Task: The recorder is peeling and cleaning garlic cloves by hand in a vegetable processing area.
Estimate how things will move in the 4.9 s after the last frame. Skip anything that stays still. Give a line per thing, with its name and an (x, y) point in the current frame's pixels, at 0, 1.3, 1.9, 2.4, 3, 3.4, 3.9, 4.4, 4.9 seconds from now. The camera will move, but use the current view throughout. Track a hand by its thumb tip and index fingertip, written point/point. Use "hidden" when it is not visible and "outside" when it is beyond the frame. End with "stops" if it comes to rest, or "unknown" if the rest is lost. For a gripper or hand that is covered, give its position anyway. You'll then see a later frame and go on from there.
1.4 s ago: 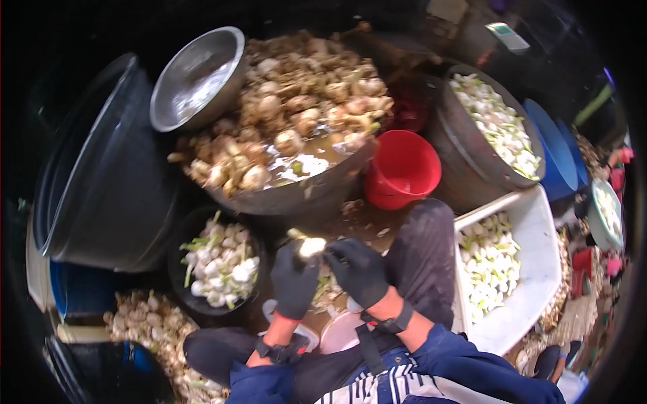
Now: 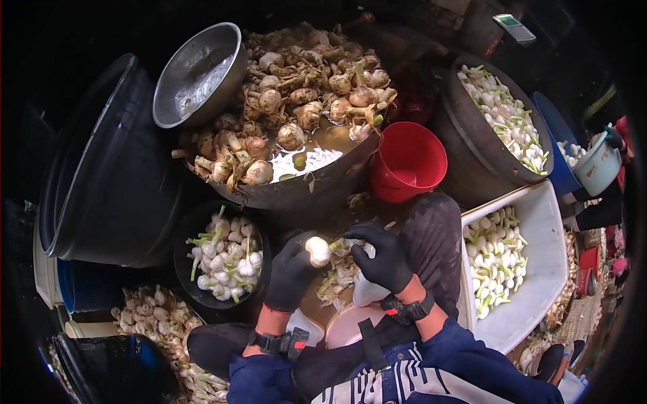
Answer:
garlic bulb: (317, 251) (329, 262) (328, 269) (283, 260) hidden hidden hidden hidden hidden
garlic bulb: hidden hidden hidden hidden (307, 157) (312, 236) (307, 240) (319, 257) (321, 256)
left hand: (318, 258)/(320, 239) (340, 265)/(331, 257) (331, 275)/(334, 257) (278, 260)/(288, 252) (292, 241)/(290, 231) (300, 241)/(311, 220) (314, 249)/(299, 232) (315, 266)/(318, 238) (332, 267)/(316, 232)
right hand: (358, 248)/(352, 233) (344, 259)/(344, 256) (338, 254)/(339, 254) (342, 242)/(344, 232) (323, 146)/(325, 143) (341, 223)/(336, 212) (327, 242)/(327, 236) (367, 226)/(370, 220) (336, 260)/(336, 250)

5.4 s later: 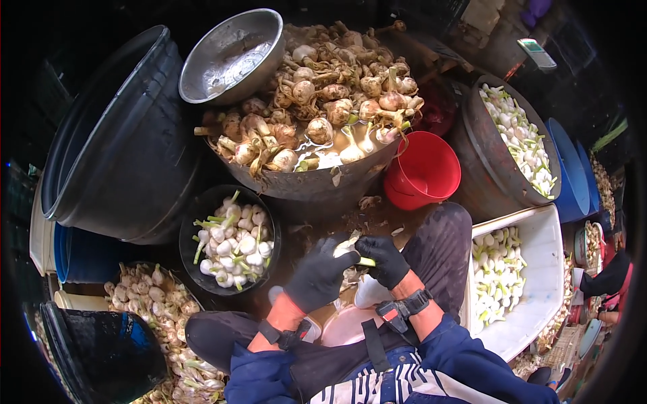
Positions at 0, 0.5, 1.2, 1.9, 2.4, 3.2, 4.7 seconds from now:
garlic bulb: (346, 251) (312, 248) hidden hidden hidden hidden hidden
garlic bulb: hidden hidden hidden (349, 201) (328, 232) (328, 240) (341, 260)
left hand: (342, 270)/(359, 253) (321, 253)/(313, 237) (359, 267)/(351, 243) (322, 231)/(339, 215) (332, 242)/(318, 219) (336, 246)/(320, 231) (354, 275)/(336, 247)
right hand: (355, 250)/(350, 253) (355, 258)/(357, 236) (393, 166)/(388, 148) (387, 187)/(379, 175) (348, 241)/(353, 222) (348, 245)/(349, 237) (356, 256)/(356, 253)

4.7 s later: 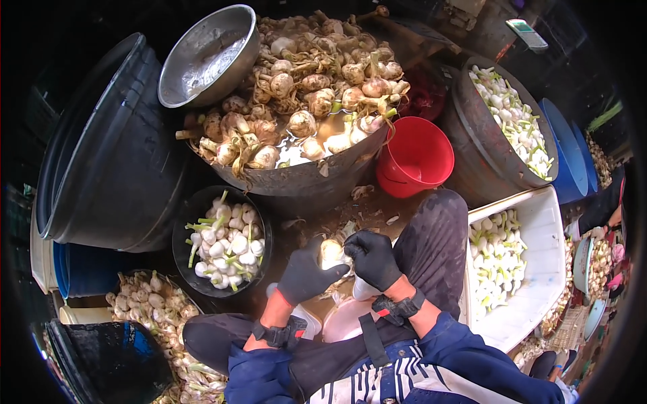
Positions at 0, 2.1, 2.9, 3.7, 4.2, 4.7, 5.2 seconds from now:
garlic bulb: hidden hidden hidden hidden (322, 129) (328, 229) (326, 235)
left hand: (347, 269)/(327, 242) (354, 279)/(341, 261) (359, 278)/(348, 263) (368, 275)/(360, 265) (351, 270)/(342, 255) (329, 238)/(317, 218) (331, 244)/(318, 227)
right hand: (347, 249)/(347, 246) (396, 141)/(392, 129) (307, 166)/(315, 149) (337, 155)/(341, 149) (314, 149)/(330, 127) (345, 231)/(348, 224) (346, 238)/(346, 232)

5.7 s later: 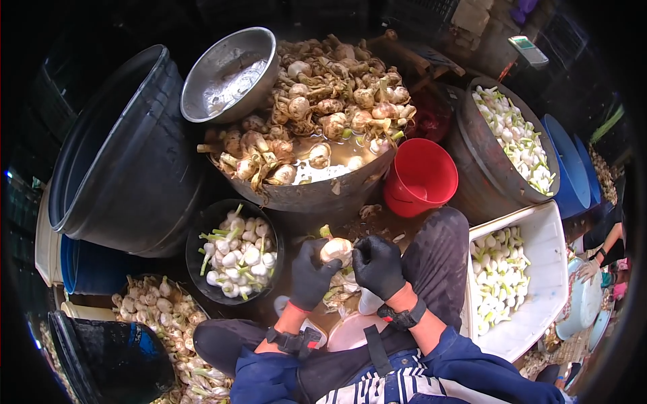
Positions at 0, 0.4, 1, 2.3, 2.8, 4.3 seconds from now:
left hand: (338, 263)/(328, 243) (329, 259)/(333, 239) (347, 265)/(345, 249) (352, 279)/(335, 238) (336, 259)/(321, 224) (356, 266)/(351, 240)
right hand: (357, 251)/(359, 249) (383, 238)/(382, 233) (354, 261)/(355, 254) (369, 252)/(367, 251) (352, 291)/(358, 258) (345, 174)/(361, 151)

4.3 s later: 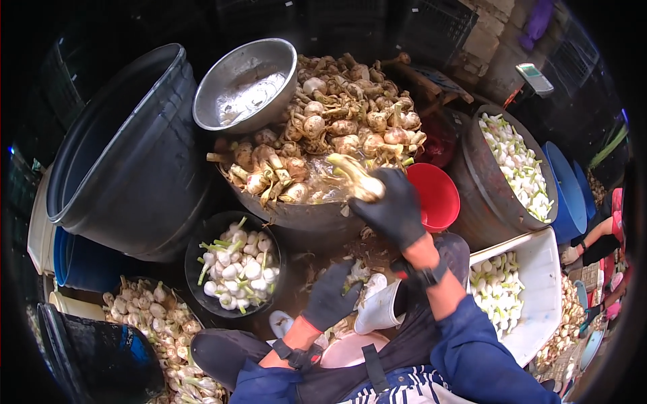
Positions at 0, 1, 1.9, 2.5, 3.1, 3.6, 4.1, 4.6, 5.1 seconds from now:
long-stemmed garlic bulb: (368, 188) (339, 273) (337, 277) (346, 279) (340, 277) (350, 287) (348, 284) (347, 287) (352, 286)
left hand: (359, 286)/(356, 262) (343, 281)/(330, 265) (340, 286)/(334, 268) (343, 290)/(340, 266) (342, 287)/(337, 269) (345, 298)/(347, 277) (338, 292)/(341, 265) (356, 301)/(338, 258) (355, 300)/(344, 259)
right hand: (356, 197)/(373, 176) (354, 281)/(358, 270) (355, 281)/(357, 277) (373, 269)/(375, 269) (355, 284)/(358, 277) (365, 281)/(368, 278) (367, 284)/(365, 273) (361, 288)/(361, 285) (360, 291)/(362, 284)

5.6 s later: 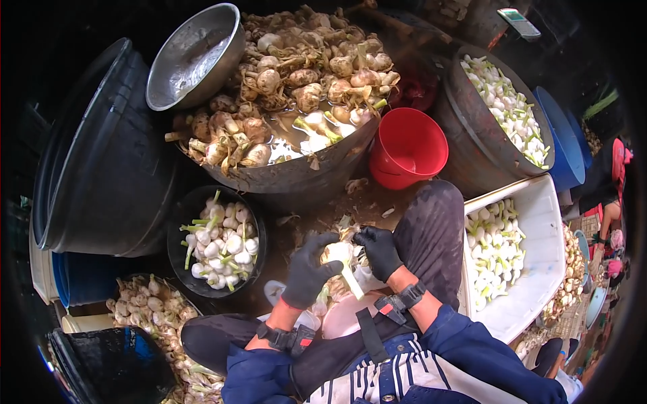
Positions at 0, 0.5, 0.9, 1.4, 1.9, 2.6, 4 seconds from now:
long-stemmed garlic bulb: (340, 255) (321, 245) (326, 256) (336, 264) (326, 248) hidden hidden
left hand: (343, 266)/(336, 244) (330, 253)/(323, 230) (345, 271)/(332, 239) (348, 284)/(339, 240) (315, 245)/(326, 240) (350, 276)/(340, 265) (323, 238)/(308, 226)
right hand: (353, 238)/(351, 236) (359, 232)/(360, 221) (344, 262)/(340, 251) (350, 249)/(352, 245) (335, 276)/(327, 264) (378, 139)/(375, 125) (334, 235)/(332, 229)

